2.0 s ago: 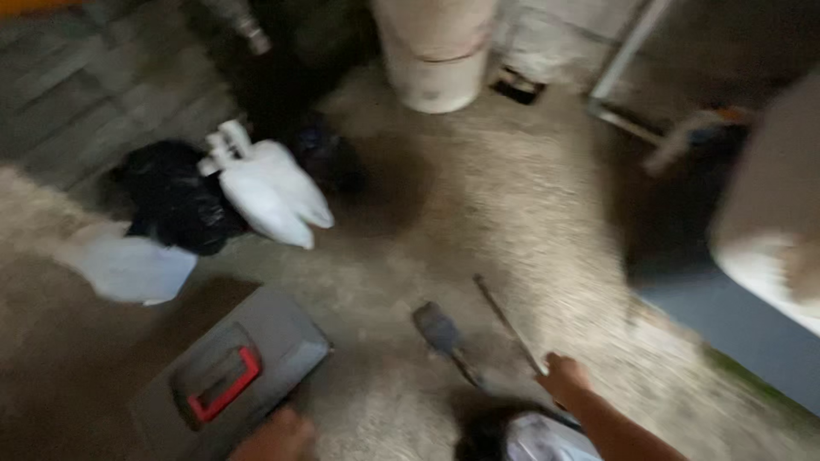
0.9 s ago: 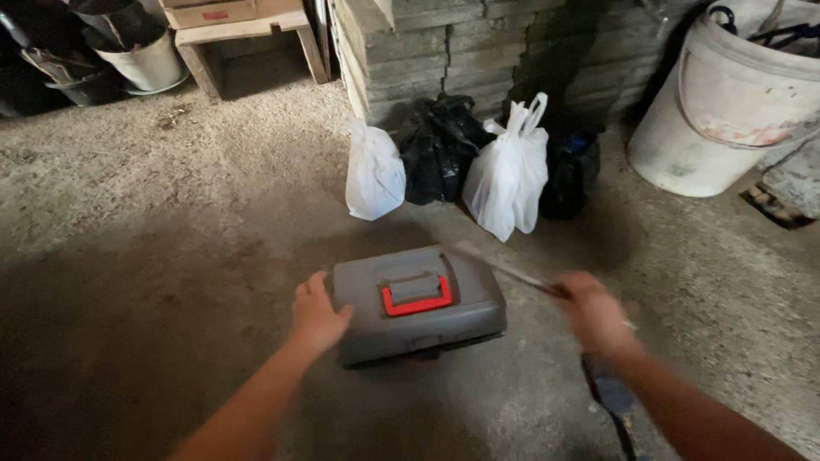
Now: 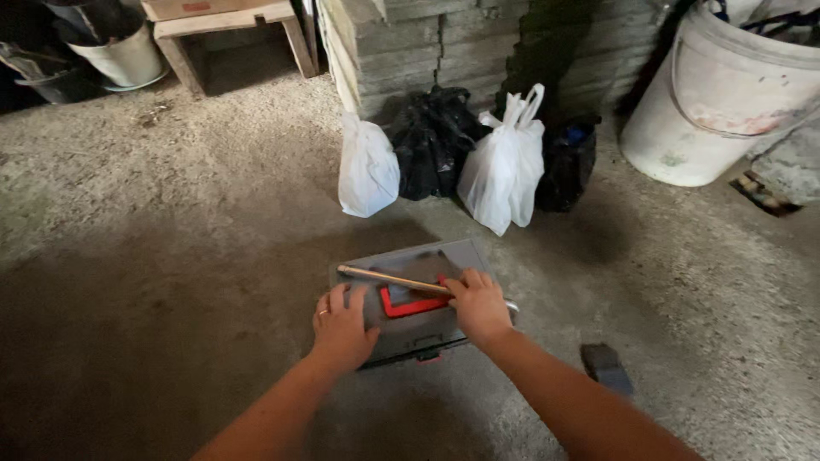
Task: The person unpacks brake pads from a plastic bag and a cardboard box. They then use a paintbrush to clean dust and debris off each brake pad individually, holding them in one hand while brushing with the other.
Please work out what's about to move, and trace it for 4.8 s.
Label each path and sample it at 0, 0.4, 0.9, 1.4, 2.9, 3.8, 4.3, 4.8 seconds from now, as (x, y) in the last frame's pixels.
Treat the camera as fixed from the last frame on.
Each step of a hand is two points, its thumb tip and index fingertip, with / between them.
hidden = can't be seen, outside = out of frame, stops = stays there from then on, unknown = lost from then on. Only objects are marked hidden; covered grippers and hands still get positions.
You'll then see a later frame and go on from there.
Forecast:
L-shaped metal wrench: (429, 288) (418, 283) (414, 291) (414, 277) stops
clear plastic bag of parts: outside outside outside outside (555, 362) (507, 357) stops
left hand: (376, 333)/(363, 287) (370, 328)/(359, 282) (469, 342)/(480, 311) outside (502, 348)/(510, 343) outside (639, 442)/(631, 401) outside
right hand: (453, 302)/(447, 284) (452, 305)/(448, 275) outside/(756, 458) outside outside outside outside outside

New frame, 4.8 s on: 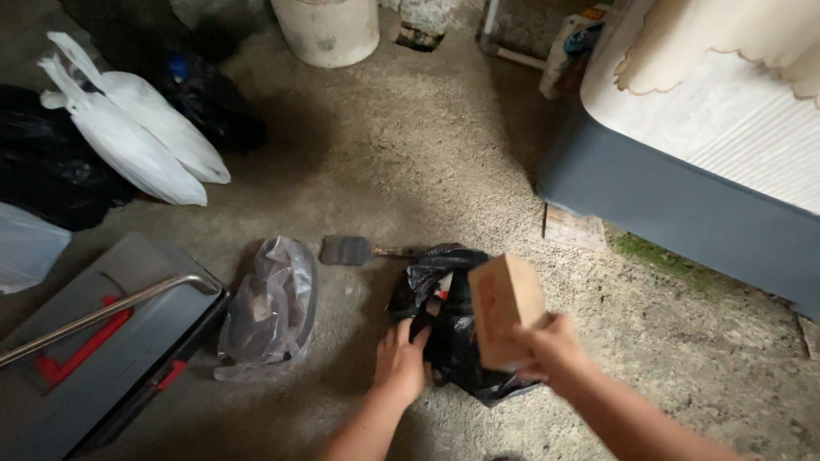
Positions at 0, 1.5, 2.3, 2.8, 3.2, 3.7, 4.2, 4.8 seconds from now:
black plastic bag: (455, 327) (485, 330) stops
small cardboard box: (506, 311) (458, 325) (475, 309) (479, 310) (483, 309) (481, 309) (481, 317) (470, 315)
left hand: (424, 351)/(430, 320) (467, 342)/(429, 292) (482, 331)/(456, 287) (487, 345)/(467, 293) (486, 351)/(465, 302) (496, 329)/(468, 293) (488, 313)/(456, 285) (416, 290)/(419, 282)
right hand: (508, 335)/(536, 323) (484, 331)/(479, 313) (498, 317)/(492, 298) (510, 326)/(502, 315) (514, 329)/(503, 315) (533, 341)/(504, 318) (527, 338)/(506, 318) (493, 312)/(498, 274)

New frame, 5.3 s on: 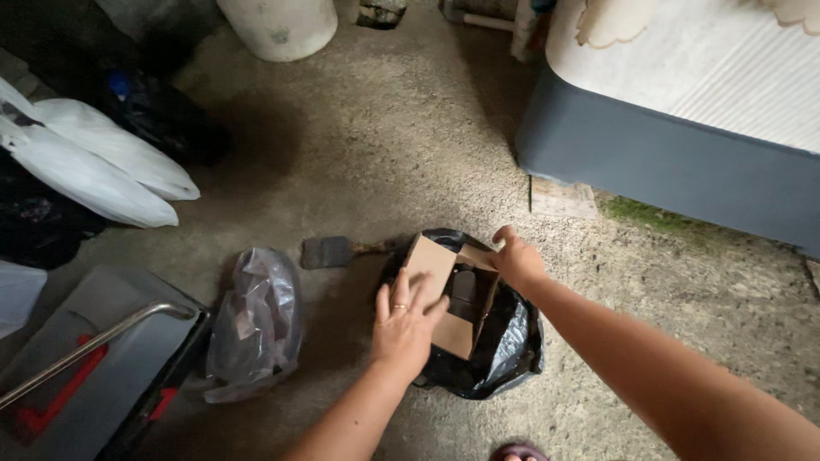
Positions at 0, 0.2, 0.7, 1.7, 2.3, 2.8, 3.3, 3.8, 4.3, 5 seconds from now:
paintbrush with blue handle: (346, 251) (346, 251) (346, 251) (346, 251) (346, 251) (372, 248) (383, 210) (513, 131) (629, 162) (652, 114)
dark gray brake pad: (464, 287) (464, 287) (464, 287) (458, 314) (417, 253) (326, 273) (313, 253) (398, 208) (489, 199) (509, 175)
left hand: (425, 322)/(447, 297) (439, 335)/(435, 327) (447, 357)/(420, 311) (441, 332)/(415, 293) (429, 298)/(411, 258) (342, 284)/(345, 260) (333, 276)/(330, 242) (402, 219)/(406, 203) (485, 184)/(494, 165) (494, 189)/(490, 168)
right hand: (488, 253)/(498, 240) (489, 254)/(489, 249) (489, 253)/(489, 248) (473, 300)/(463, 299) (421, 260)/(440, 245) (404, 250)/(402, 234) (401, 213)/(408, 206) (557, 99)/(563, 110) (717, 72)/(698, 103) (725, 143)/(691, 149)

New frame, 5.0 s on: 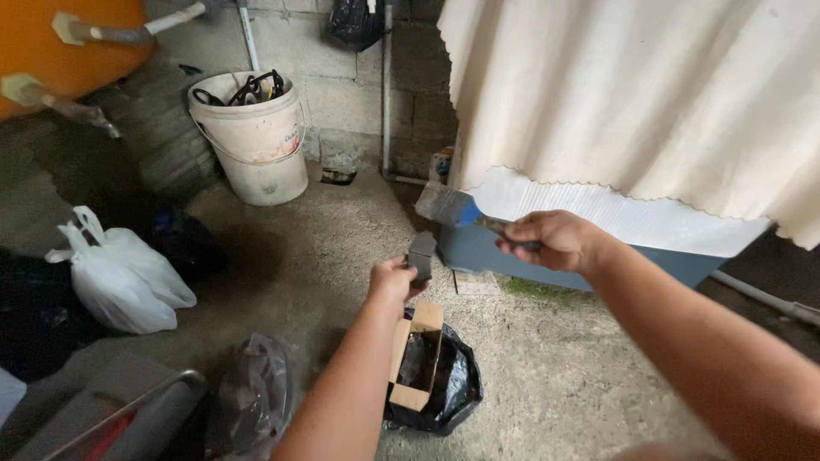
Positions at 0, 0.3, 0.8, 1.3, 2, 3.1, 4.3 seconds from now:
paintbrush with blue handle: (470, 215) (514, 178) (743, 440) outside (545, 253) (533, 279) (522, 273)
dark gray brake pad: (420, 259) (420, 277) (398, 244) (385, 226) (439, 277) (471, 299) (459, 296)
left hand: (415, 271)/(411, 259) (414, 289)/(414, 276) (392, 257)/(393, 245) (379, 240)/(383, 227) (431, 288)/(430, 272) (463, 314)/(462, 297) (452, 311)/(448, 293)
right hand: (512, 226)/(504, 232) (548, 211)/(532, 207) outside outside (575, 263)/(572, 262) (539, 288)/(542, 290) (531, 278)/(535, 280)

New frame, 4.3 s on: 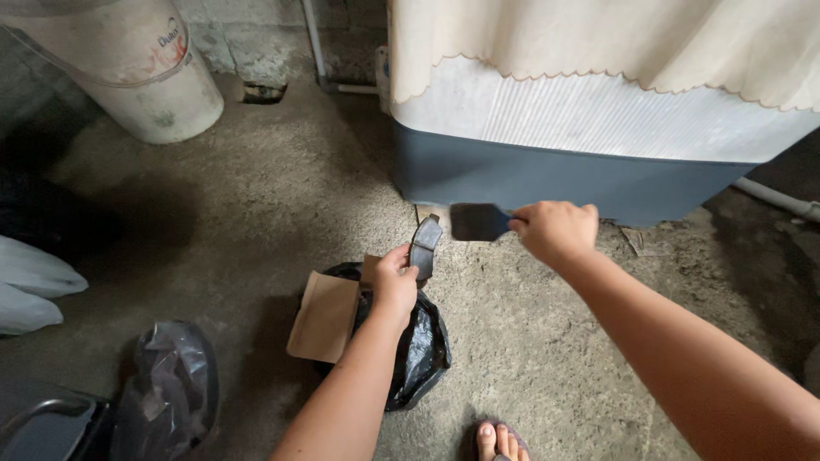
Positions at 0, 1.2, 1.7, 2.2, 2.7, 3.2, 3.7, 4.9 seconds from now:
paintbrush with blue handle: (498, 223) (465, 247) (483, 234) (483, 229) (487, 227) (465, 240) (486, 231) (488, 238)
dark gray brake pad: (424, 248) (424, 257) (424, 258) (424, 273) (425, 278) (421, 271) (419, 266) (422, 272)
left hand: (416, 268)/(410, 246) (420, 277)/(416, 255) (418, 278)/(415, 255) (414, 289)/(420, 265) (419, 276)/(429, 285) (411, 264)/(429, 268) (410, 264)/(429, 268) (417, 266)/(423, 268)
right hand: (511, 225)/(516, 225) (486, 245)/(493, 249) (495, 240)/(500, 242) (501, 237)/(502, 235) (499, 235)/(505, 232) (493, 240)/(493, 237) (500, 241)/(502, 237) (499, 244)/(503, 240)

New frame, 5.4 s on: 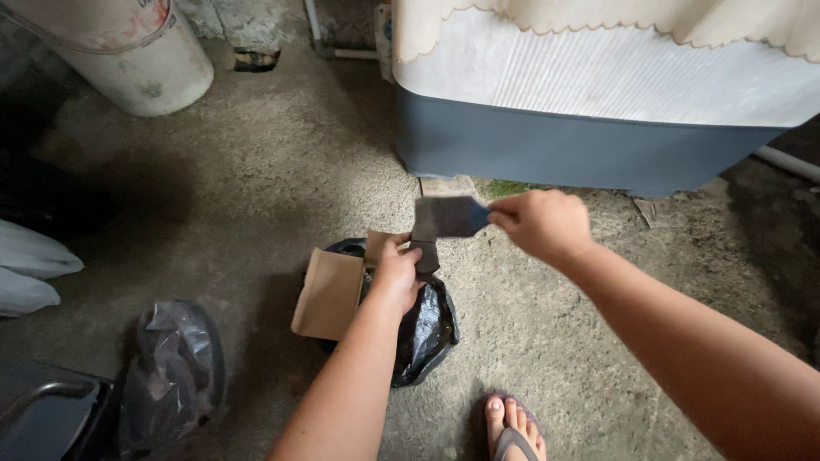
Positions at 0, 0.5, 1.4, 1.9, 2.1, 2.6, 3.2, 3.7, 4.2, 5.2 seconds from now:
paintbrush with blue handle: (471, 216) (490, 220) (503, 210) (480, 219) (516, 213) (506, 217) (510, 225) (509, 225) (507, 228) (501, 233)
dark gray brake pad: (424, 250) (432, 249) (440, 250) (430, 248) (420, 251) (331, 291) (314, 299) (239, 328) (285, 349) (304, 361)
left hand: (421, 250)/(416, 235) (426, 256)/(420, 238) (430, 262)/(428, 243) (425, 252)/(419, 235) (412, 260)/(407, 244) (325, 300)/(315, 288) (304, 309)/(297, 297) (240, 342)/(224, 337) (279, 354)/(261, 344) (310, 378)/(289, 358)
right hand: (495, 221)/(498, 217) (502, 220)/(509, 221) (521, 215)/(527, 215) (508, 224)/(511, 218) (534, 216)/(539, 217) (525, 225)/(532, 221) (529, 234)/(536, 230) (530, 234)/(540, 230) (530, 240)/(538, 234) (522, 244)/(529, 238)

